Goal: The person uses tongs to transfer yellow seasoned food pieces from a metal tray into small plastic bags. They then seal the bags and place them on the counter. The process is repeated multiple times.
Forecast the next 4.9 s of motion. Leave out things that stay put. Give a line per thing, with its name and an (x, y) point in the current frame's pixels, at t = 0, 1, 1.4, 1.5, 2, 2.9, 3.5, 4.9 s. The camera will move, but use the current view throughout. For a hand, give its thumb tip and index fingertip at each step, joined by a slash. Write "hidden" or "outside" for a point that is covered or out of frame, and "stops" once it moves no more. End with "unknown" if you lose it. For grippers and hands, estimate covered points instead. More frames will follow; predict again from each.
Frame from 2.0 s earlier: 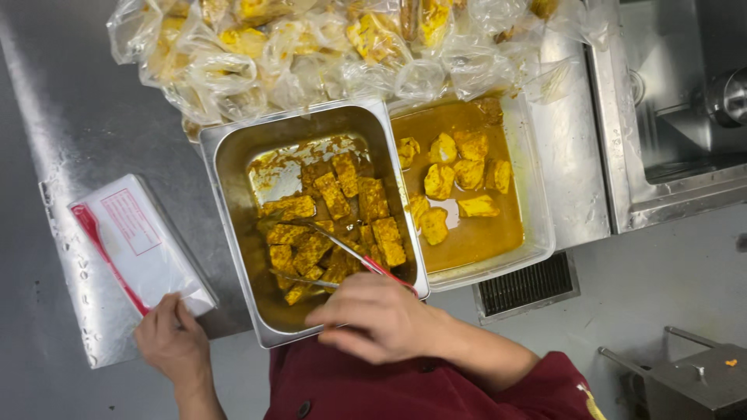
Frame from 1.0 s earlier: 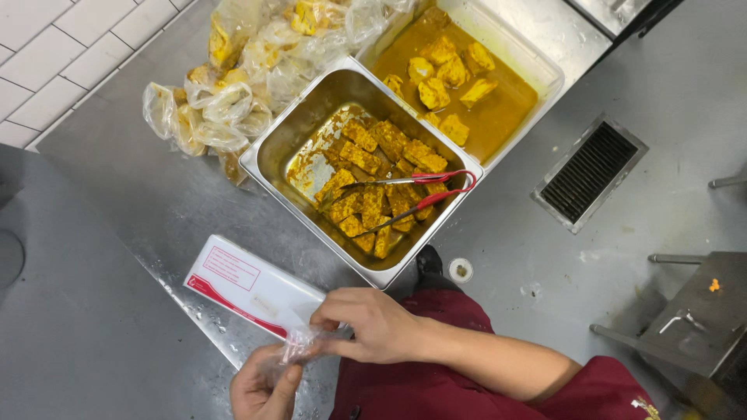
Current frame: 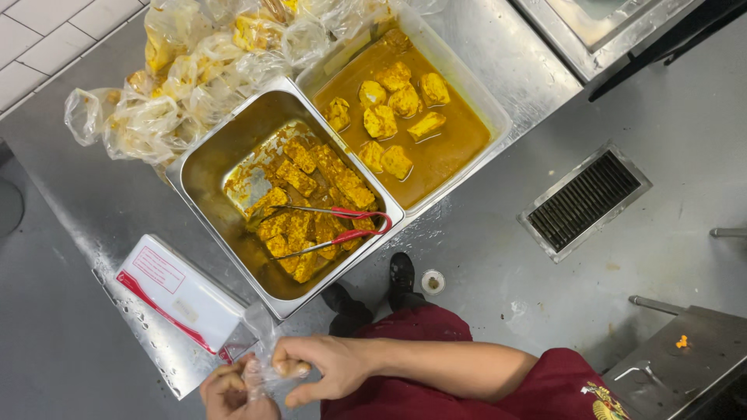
red and white pack of plastic bags: (181, 295) (181, 295) (181, 295) (181, 295) (181, 295) (181, 295) (181, 295) (98, 371)
small clear plastic bag: (259, 356) (234, 374) (268, 354) (272, 356) (257, 354) (210, 358) outside outside
left hand: (255, 369)/(248, 392) (243, 348)/(217, 369) (295, 367)/(272, 354) (300, 378)/(276, 357) (274, 334)/(249, 338) (269, 334)/(263, 312) (237, 364)/(244, 343) (199, 367)/(193, 347)
right hand: (290, 391)/(285, 371) (262, 381)/(253, 375) (278, 339)/(277, 321) (278, 330)/(281, 311) (280, 355)/(259, 341) (268, 352)/(248, 345) (255, 366)/(241, 370) (176, 366)/(166, 361)

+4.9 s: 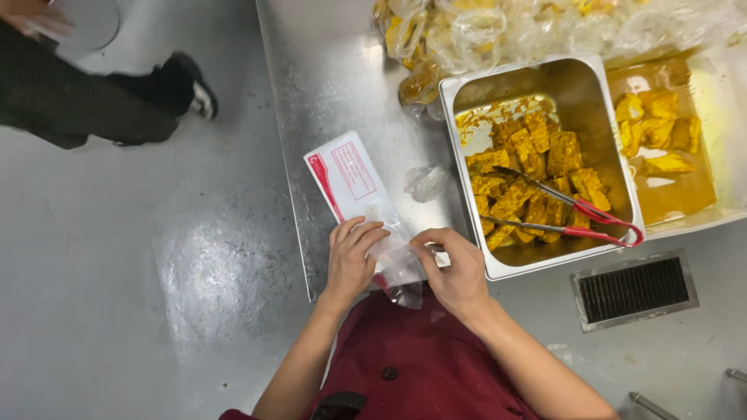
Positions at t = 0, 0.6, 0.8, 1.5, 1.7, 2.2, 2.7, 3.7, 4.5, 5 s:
red and white pack of plastic bags: (356, 204) (371, 200) (381, 218) (381, 218) (381, 218) (381, 218) (381, 218) (381, 218) (446, 196) (388, 218)
small clear plastic bag: (397, 251) (510, 217) (589, 182) (594, 181) (544, 217) (509, 244) (512, 239) (428, 285) (298, 248) (408, 205)
small clear plastic bag: hidden (390, 220) (405, 184) (398, 115) stops
left hand: (371, 249)/(386, 230) (372, 210)/(372, 185) (382, 182)/(380, 170) (436, 168)/(406, 146) (533, 267)/(526, 230) (495, 219)/(494, 207) (513, 227)/(493, 222) (423, 245)/(410, 241) (348, 214)/(347, 193) (431, 180)/(436, 161)
right hand: (417, 245)/(420, 236) (577, 234)/(586, 234) (651, 236)/(659, 252) (590, 232)/(619, 243) (543, 222)/(566, 228) (521, 242)/(548, 236) (516, 204)/(521, 191) (455, 253)/(456, 241) (488, 242)/(521, 209) (439, 243)/(464, 222)

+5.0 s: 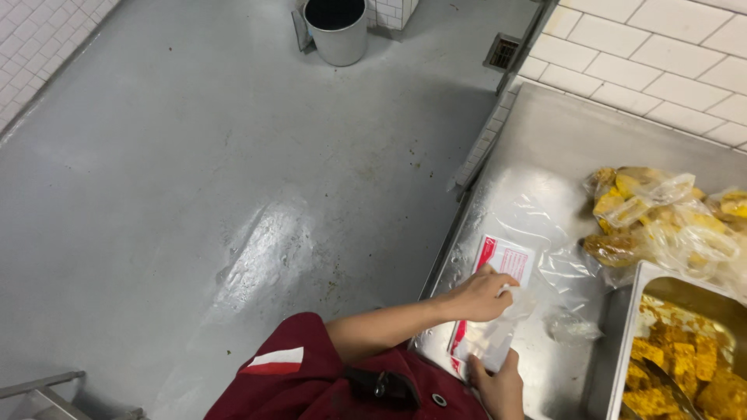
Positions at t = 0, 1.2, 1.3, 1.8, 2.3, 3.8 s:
red and white pack of plastic bags: (493, 303) (469, 230) stops
small clear plastic bag: (517, 302) (517, 229) stops
small clear plastic bag: (539, 239) (497, 177) (510, 178) (465, 250) (468, 276) (453, 253)
left hand: (509, 295)/(516, 283) (467, 191)/(480, 180) (464, 199)/(481, 185) (430, 270)/(428, 261) (425, 290)/(425, 273) (393, 223)/(396, 228)
right hand: (475, 354)/(502, 348) (439, 308)/(441, 297) (449, 297)/(452, 285) (452, 270)/(451, 267) (426, 280)/(431, 283) (447, 316)/(438, 270)

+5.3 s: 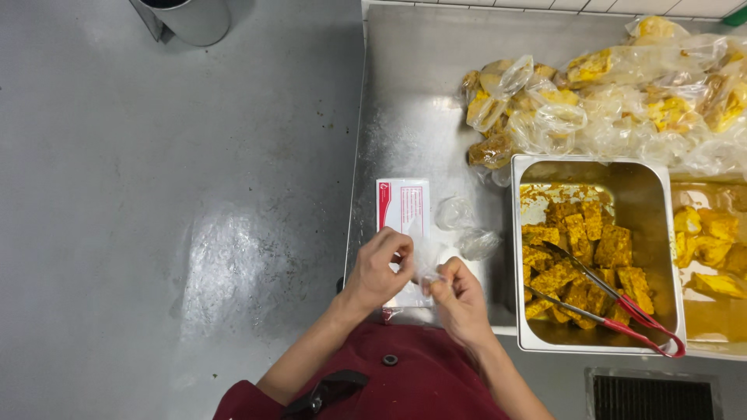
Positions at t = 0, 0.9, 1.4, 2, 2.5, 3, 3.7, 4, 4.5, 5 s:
small clear plastic bag: (425, 262) (425, 287) (411, 283) (470, 185) (458, 184) stops
small clear plastic bag: hidden hidden hidden hidden hidden (428, 275) (402, 294) (392, 316) (399, 229) (395, 255)
left hand: (411, 257)/(410, 250) (402, 308)/(415, 288) (397, 276)/(402, 259) (442, 205)/(445, 183) (402, 251)/(406, 230) (387, 292)/(388, 276) (366, 299)/(376, 295) (325, 283)/(336, 285) (350, 265)/(336, 226) (376, 252)/(380, 246)
right hand: (432, 284)/(445, 281) (421, 269)/(434, 265) (414, 298)/(420, 284) (418, 284)/(412, 271) (395, 278)/(387, 268) (486, 236)/(471, 238) (396, 313)/(397, 282) (420, 316)/(420, 297) (435, 242)/(447, 241) (386, 278)/(400, 265)

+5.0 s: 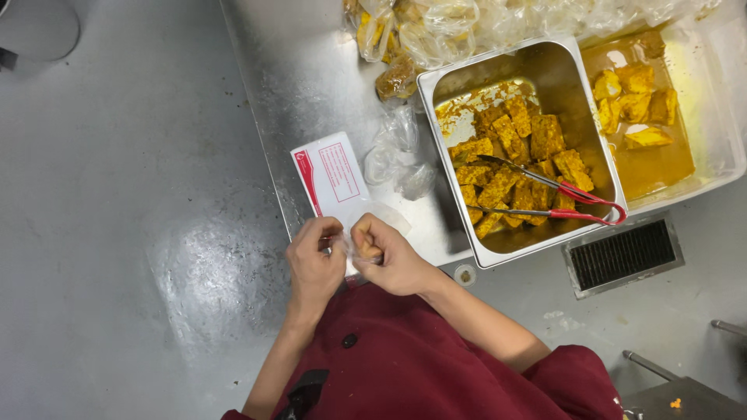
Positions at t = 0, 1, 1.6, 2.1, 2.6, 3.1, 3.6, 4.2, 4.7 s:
small clear plastic bag: (356, 233) (366, 250) (356, 245) (358, 256) (354, 243) (359, 172) (392, 140) (327, 138) (327, 138)
small clear plastic bag: hidden hidden hidden hidden hidden (365, 290) (342, 298) (409, 264) (309, 282)
left hand: (336, 237)/(337, 230) (368, 272)/(356, 253) (352, 258)/(348, 240) (354, 245)/(360, 242) (374, 266)/(370, 215) (394, 179)/(352, 122) (423, 152)/(372, 101) (415, 259)/(416, 215) (336, 280)/(321, 246)
right hand: (355, 260)/(364, 243) (374, 236)/(383, 225) (369, 247)/(366, 225) (387, 271)/(371, 264) (372, 247)/(367, 233) (387, 235)/(380, 225) (378, 258)/(368, 252) (460, 190)/(456, 188) (391, 227)/(387, 223)

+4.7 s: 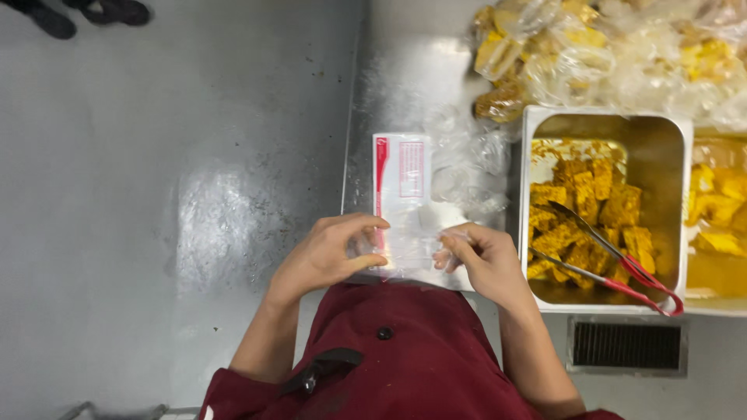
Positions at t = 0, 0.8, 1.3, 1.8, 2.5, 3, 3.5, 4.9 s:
small clear plastic bag: (414, 243) (430, 201) (425, 194) (428, 208) (431, 213) (485, 100) stops
small clear plastic bag: hidden hidden hidden hidden hidden hidden (400, 228) (439, 231)
left hand: (387, 258)/(387, 222) (378, 224)/(372, 209) (381, 244)/(374, 229) (388, 257)/(387, 229) (389, 249)/(395, 221) (442, 155)/(440, 125) (405, 241)/(409, 209) (439, 246)/(429, 221)
right hand: (451, 234)/(445, 229) (392, 251)/(405, 246) (391, 236)/(394, 227) (397, 233)/(411, 226) (402, 242)/(403, 228) (399, 249)/(396, 233) (413, 226)/(413, 222) (445, 226)/(460, 221)

